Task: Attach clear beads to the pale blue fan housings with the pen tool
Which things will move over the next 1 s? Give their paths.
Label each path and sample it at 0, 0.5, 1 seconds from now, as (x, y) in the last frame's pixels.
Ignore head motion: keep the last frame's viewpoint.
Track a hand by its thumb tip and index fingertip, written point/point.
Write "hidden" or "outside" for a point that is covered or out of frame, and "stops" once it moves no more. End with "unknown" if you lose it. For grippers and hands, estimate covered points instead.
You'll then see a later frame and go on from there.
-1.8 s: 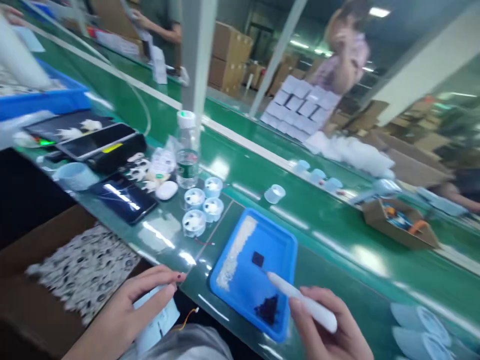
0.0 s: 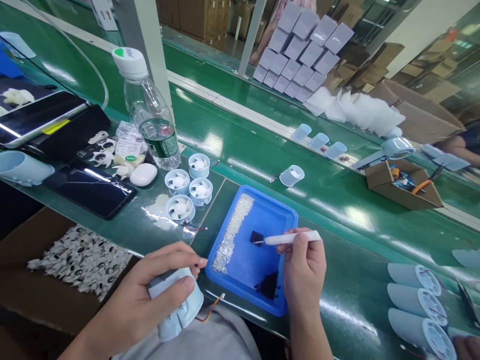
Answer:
white pen tool: (291, 238) (303, 284) (294, 313)
pale blue fan housing: (177, 302) (192, 300) (193, 301)
left hand: (191, 274)/(204, 272) (206, 273)/(216, 250) (209, 275)/(225, 246)
right hand: (301, 234)/(294, 234) (309, 284)/(306, 271) (294, 316)/(298, 302)

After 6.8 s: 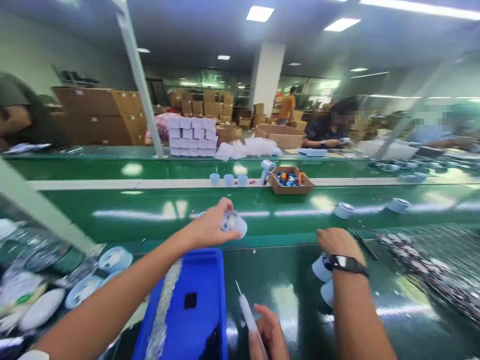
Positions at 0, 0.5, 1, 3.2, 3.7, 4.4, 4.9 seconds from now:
white pen tool: (250, 320) (189, 278) (188, 278) (213, 339) (215, 334) (194, 318) (205, 298)
pale blue fan housing: (233, 224) (177, 244) stops
pale blue fan housing: hidden (28, 312) outside (43, 339) (27, 352) outside outside
left hand: (237, 237)/(234, 218) (55, 294)/(56, 282) (1, 343)/(15, 319) (41, 338)/(58, 317) (38, 344)/(50, 328) (42, 349)/(56, 336) (46, 352)/(54, 339)
right hand: (293, 241)/(298, 255) (186, 276)/(186, 275) (186, 277)/(188, 275) (210, 339)/(209, 334) (213, 333)/(214, 327) (188, 317)/(195, 311) (202, 289)/(208, 293)

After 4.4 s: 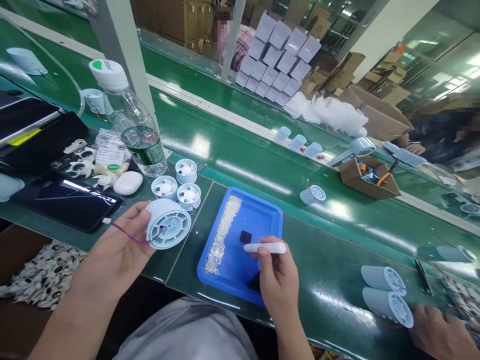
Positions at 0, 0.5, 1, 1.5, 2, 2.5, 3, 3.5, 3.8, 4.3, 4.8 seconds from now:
white pen tool: (265, 248) (280, 239) (269, 242) (272, 277) (225, 257) (256, 230) (277, 211) (270, 211) (287, 225) (280, 251) (280, 246)
pale blue fan housing: (167, 224) (167, 231) (182, 243) (194, 255) hidden (268, 167) (266, 156) (269, 161) stops
pale blue fan housing: (186, 171) (186, 171) (186, 171) (186, 171) (186, 171) (186, 171) (186, 171) (195, 168) (201, 192) (174, 223) (199, 215)
left hand: (152, 209)/(157, 204) (155, 213)/(155, 205) (174, 221)/(171, 226) (192, 231)/(183, 245) (196, 213)/(186, 225) unknown
right hand: (262, 245)/(262, 242) (284, 231)/(278, 235) (268, 242)/(267, 236) (273, 278)/(278, 271) (226, 262)/(223, 263) unknown

